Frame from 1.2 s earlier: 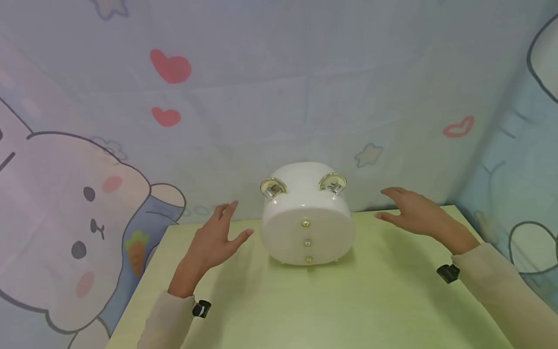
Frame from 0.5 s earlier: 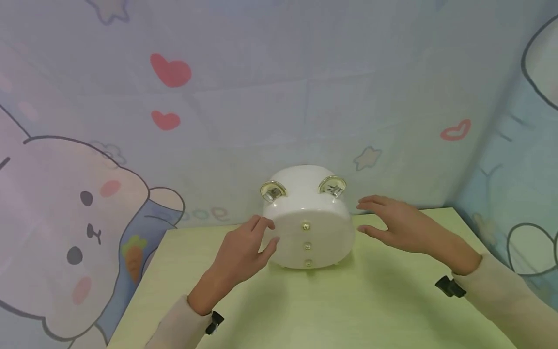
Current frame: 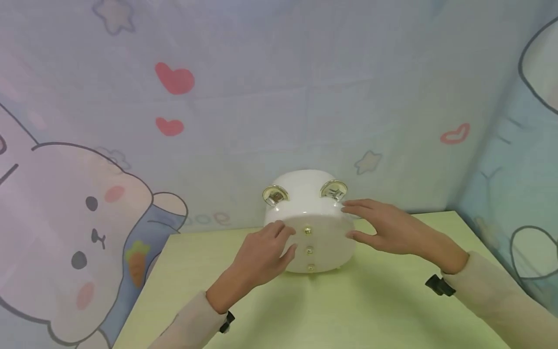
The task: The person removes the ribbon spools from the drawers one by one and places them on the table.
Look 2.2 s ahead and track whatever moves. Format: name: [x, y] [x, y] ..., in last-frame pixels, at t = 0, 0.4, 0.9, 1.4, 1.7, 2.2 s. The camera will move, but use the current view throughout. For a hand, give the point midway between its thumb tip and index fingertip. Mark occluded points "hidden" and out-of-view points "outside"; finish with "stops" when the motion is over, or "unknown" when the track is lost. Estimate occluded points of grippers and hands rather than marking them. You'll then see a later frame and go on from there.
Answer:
left hand: [291, 237] [302, 236] [307, 233] stops
right hand: [339, 220] [328, 221] [328, 222] [329, 224] [329, 217] unknown

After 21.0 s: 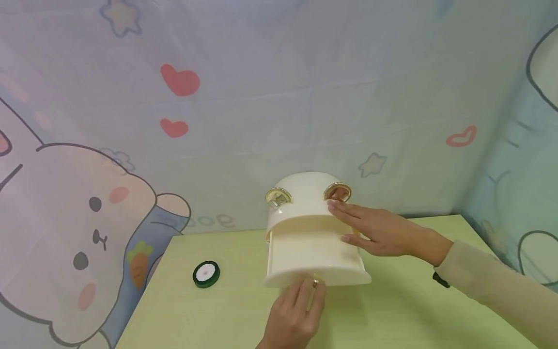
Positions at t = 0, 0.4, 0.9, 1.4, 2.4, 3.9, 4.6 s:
white arched drawer with gold knob: [316, 256] [316, 256] [315, 255] [314, 251] [312, 237] [311, 231] [311, 231]
left hand: [312, 279] [313, 276] [313, 275] [314, 268] [311, 243] [310, 230] [310, 249]

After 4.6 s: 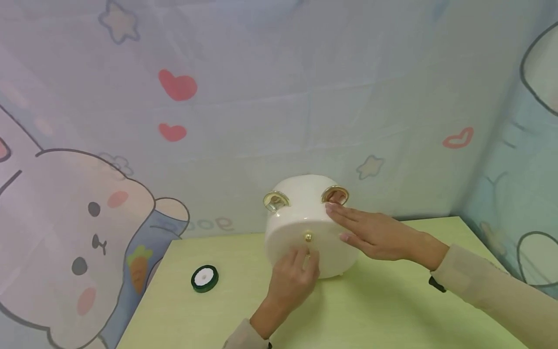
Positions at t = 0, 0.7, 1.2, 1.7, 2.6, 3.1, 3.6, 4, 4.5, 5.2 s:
white rectangular drawer with gold knob: [312, 256] [312, 256] [311, 258] [310, 257] [312, 260] [312, 263] [314, 265] [317, 270] [317, 275] [320, 281]
left hand: [308, 252] [310, 253] [311, 251] [310, 251] [311, 254] [312, 262] [313, 269] [315, 277] [316, 287] [317, 300]

